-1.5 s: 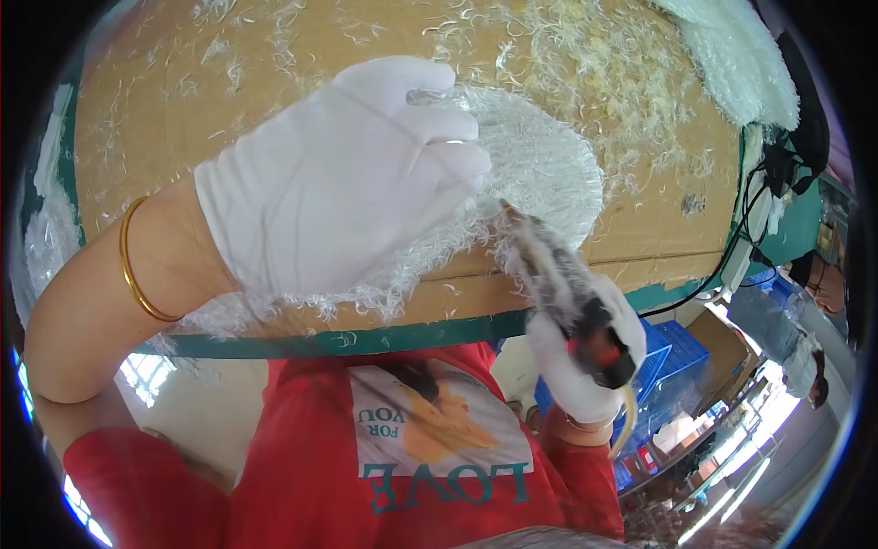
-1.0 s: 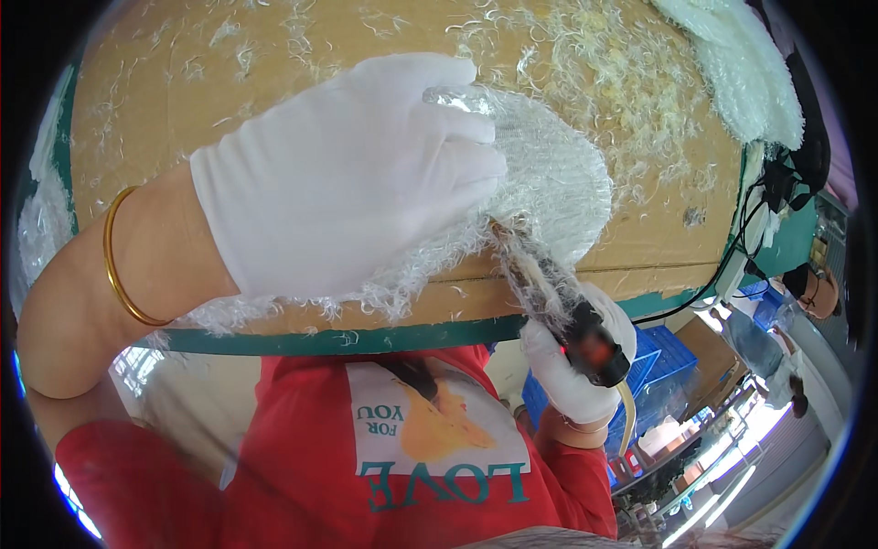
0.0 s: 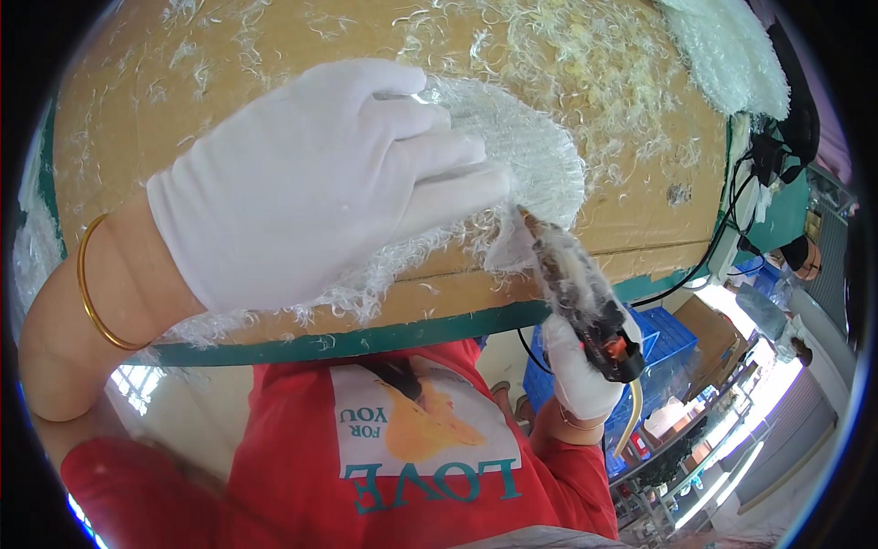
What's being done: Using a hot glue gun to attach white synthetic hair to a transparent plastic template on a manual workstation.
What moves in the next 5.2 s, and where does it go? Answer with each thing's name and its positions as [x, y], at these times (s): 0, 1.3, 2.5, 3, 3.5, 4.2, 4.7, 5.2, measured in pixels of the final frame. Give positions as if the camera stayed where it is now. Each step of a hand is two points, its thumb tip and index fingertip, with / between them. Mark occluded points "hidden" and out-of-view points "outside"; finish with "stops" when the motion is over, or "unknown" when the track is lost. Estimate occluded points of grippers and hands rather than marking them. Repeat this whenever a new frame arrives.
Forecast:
hot glue gun: [586, 299] [577, 295] [567, 326] [564, 332] [598, 302] [576, 326] [553, 331] [739, 176]
clear plastic template with white hair: [405, 240] [381, 244] [390, 248] [388, 248] [392, 246] [391, 248] [381, 244] [364, 253]
left hand: [378, 201]/[470, 171] [362, 198]/[518, 163] [387, 188]/[534, 165] [377, 189]/[524, 166] [373, 195]/[511, 163] [376, 189]/[529, 166] [352, 192]/[526, 160] [400, 198]/[543, 175]
right hand: [527, 330]/[546, 313] [535, 320]/[557, 300] [530, 344]/[554, 333] [525, 353]/[553, 346] [549, 321]/[572, 310] [544, 341]/[558, 329] [532, 353]/[540, 334] [769, 181]/[732, 171]

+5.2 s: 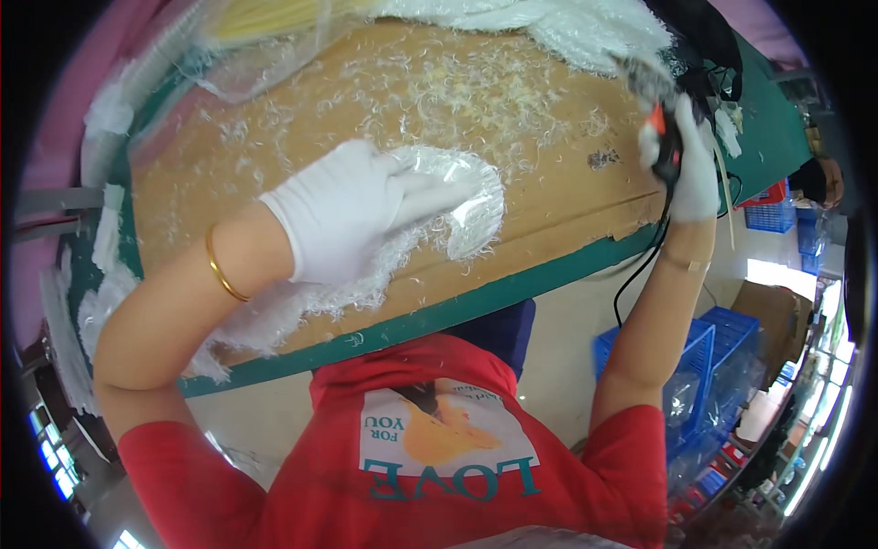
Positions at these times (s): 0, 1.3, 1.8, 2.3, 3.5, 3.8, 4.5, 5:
clear plastic template with white hair: [364, 268] [356, 258] [361, 263] [358, 262] [370, 256] [367, 254] [368, 242] [367, 246]
left hand: [382, 232]/[464, 188] [391, 191]/[398, 72] [386, 199]/[425, 100] [391, 190]/[433, 100] [394, 197]/[432, 185] [394, 206]/[431, 194] [439, 179]/[490, 136] [433, 188]/[462, 169]
right hand: [680, 100]/[649, 117] [494, 154]/[486, 85] [483, 176]/[441, 119] [515, 196]/[454, 141] [484, 190]/[452, 135] [496, 210]/[455, 153] [509, 227]/[539, 166] [481, 274]/[462, 214]

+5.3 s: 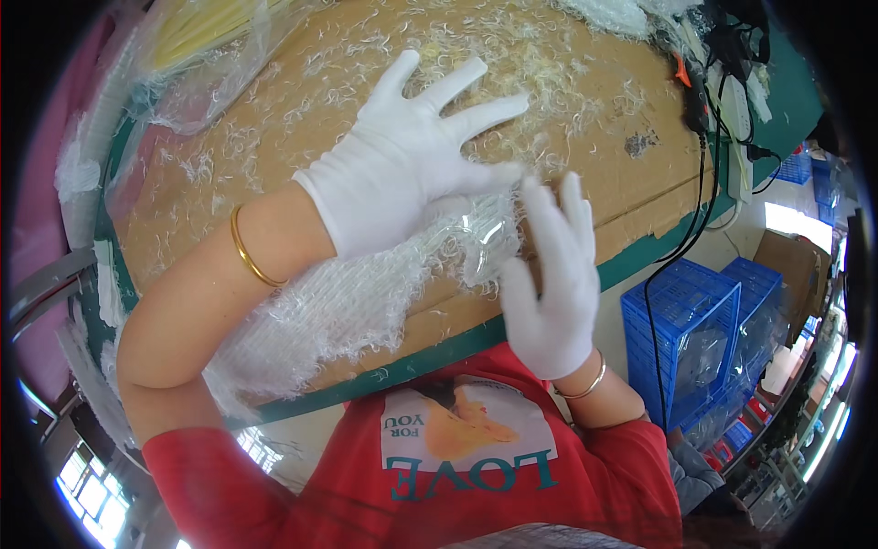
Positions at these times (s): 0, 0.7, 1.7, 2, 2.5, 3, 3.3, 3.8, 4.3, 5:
clear plastic template with white hair: [370, 281] [364, 291] [370, 291] [373, 287] [365, 291] [355, 299] [354, 293] [353, 294] [325, 269] [321, 277]
left hand: [452, 184]/[502, 161] [455, 196]/[487, 194] [457, 160]/[467, 153] [467, 169]/[482, 155] [437, 145]/[450, 133] [463, 242]/[480, 224] [462, 249]/[484, 216] [425, 194]/[435, 174] [417, 332]/[380, 253] [424, 322]/[392, 255]
right hand: [526, 259]/[526, 185] [529, 304]/[529, 245] [500, 287]/[536, 209] [489, 256]/[512, 140] [476, 258]/[538, 156] [508, 251]/[546, 165] [510, 285]/[562, 162] [478, 231]/[515, 118] [480, 216]/[507, 100] [446, 217]/[391, 108]

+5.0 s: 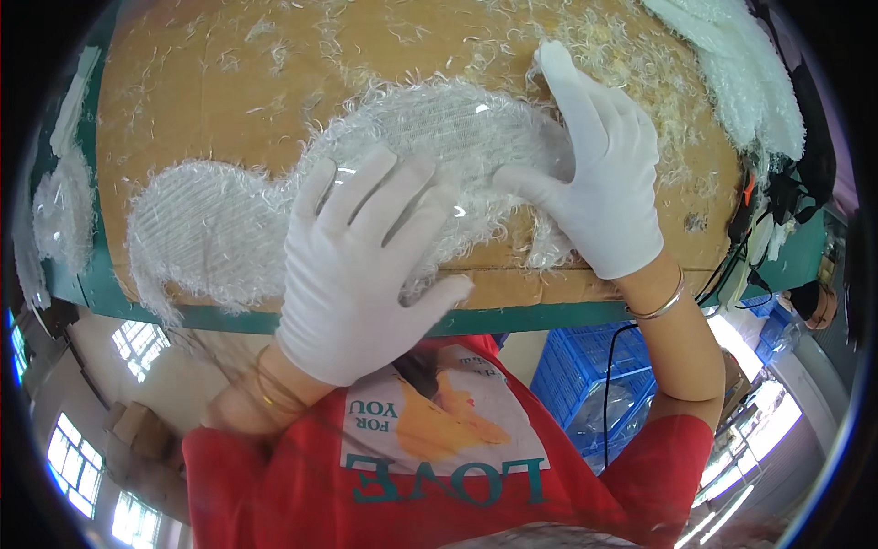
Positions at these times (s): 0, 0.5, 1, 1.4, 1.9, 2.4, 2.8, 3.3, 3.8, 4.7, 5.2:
clear plastic template with white hair: [343, 178] [337, 186] [333, 184] [333, 193] [307, 407] [281, 520] [278, 487] [297, 442] [315, 473] [325, 443] [342, 223]
left hand: [435, 281]/[448, 194] [436, 242]/[438, 192] [444, 236]/[445, 199] [445, 233]/[454, 158] [473, 402]/[515, 359] [550, 448]/[583, 410] [556, 484]/[604, 413] [567, 397]/[579, 380] [499, 465]/[512, 418] unknown
right hand: [508, 183]/[543, 53] [478, 203]/[513, 36] [514, 108]/outside [645, 131]/[658, 95] [671, 194]/[621, 135] [595, 446]/[644, 311] [650, 347]/[660, 233] [690, 431]/[639, 324] [603, 412]/[618, 352] [787, 281]/[799, 179] [774, 151]/[771, 105]

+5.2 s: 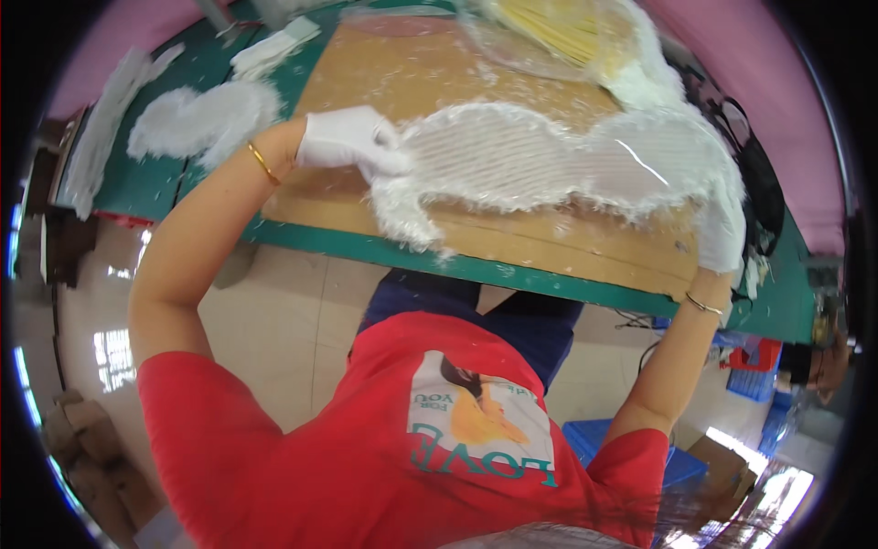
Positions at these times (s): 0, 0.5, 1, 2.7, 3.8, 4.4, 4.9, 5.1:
clear plastic template with white hair: [569, 162] [528, 123] [325, 21] [132, 128] stops
white synthetic hair piece: hidden hidden hidden [697, 105] [662, 161] [546, 165] [561, 178] [569, 167]
left hand: [404, 169]/[389, 173] [309, 156]/[320, 138] [118, 59]/[117, 44] [676, 95]/[699, 94] [584, 166]/[580, 155] [451, 119]/[436, 94] [506, 186]/[499, 172] [499, 173]/[501, 160]
right hand: [716, 187]/[713, 166] [696, 156]/[687, 130] [420, 40]/[434, 10] [620, 261]/[628, 239] [728, 162]/[721, 145] [641, 176]/[645, 149] [651, 190]/[655, 154] [664, 168]/[673, 135]

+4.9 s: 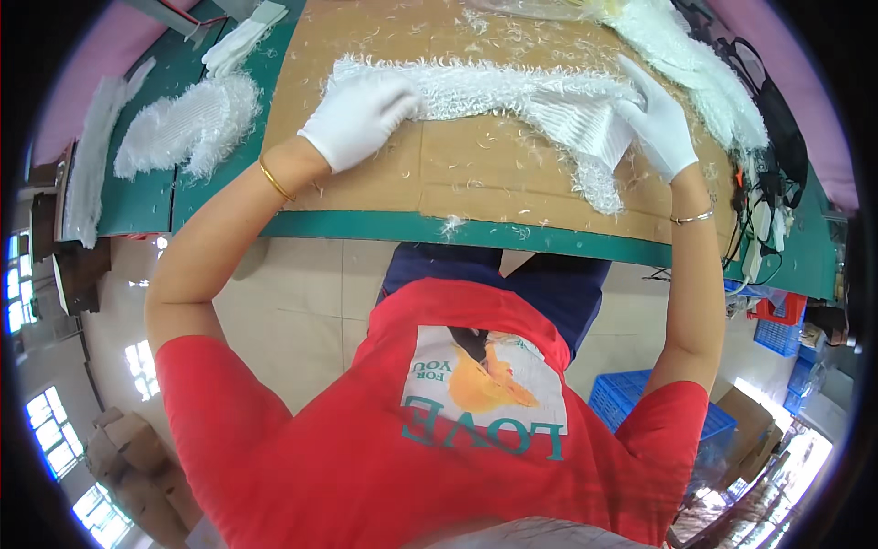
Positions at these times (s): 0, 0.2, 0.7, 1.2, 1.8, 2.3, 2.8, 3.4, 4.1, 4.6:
white synthetic hair piece: [487, 93] [495, 79] [512, 45] [510, 86] [530, 100] [519, 47] [466, 114] [470, 113] [509, 117] [511, 98]
left hand: [413, 113]/[408, 100] [410, 101]/[413, 87] [355, 25]/[359, 13] [370, 39]/[357, 19] [405, 65]/[398, 51] [275, 3]/outside [325, 71]/[322, 37] [342, 151]/[316, 105] [494, 127]/[514, 87] [623, 149]/[626, 138]
right hand: [614, 98]/[615, 56] [626, 68]/[633, 30] [673, 69]/[690, 25] [622, 90]/[645, 59] [642, 121]/[654, 121] [691, 78]/[677, 84] [595, 96]/[617, 99] [437, 166]/[441, 105] [617, 163]/[632, 120] [633, 205]/[641, 198]

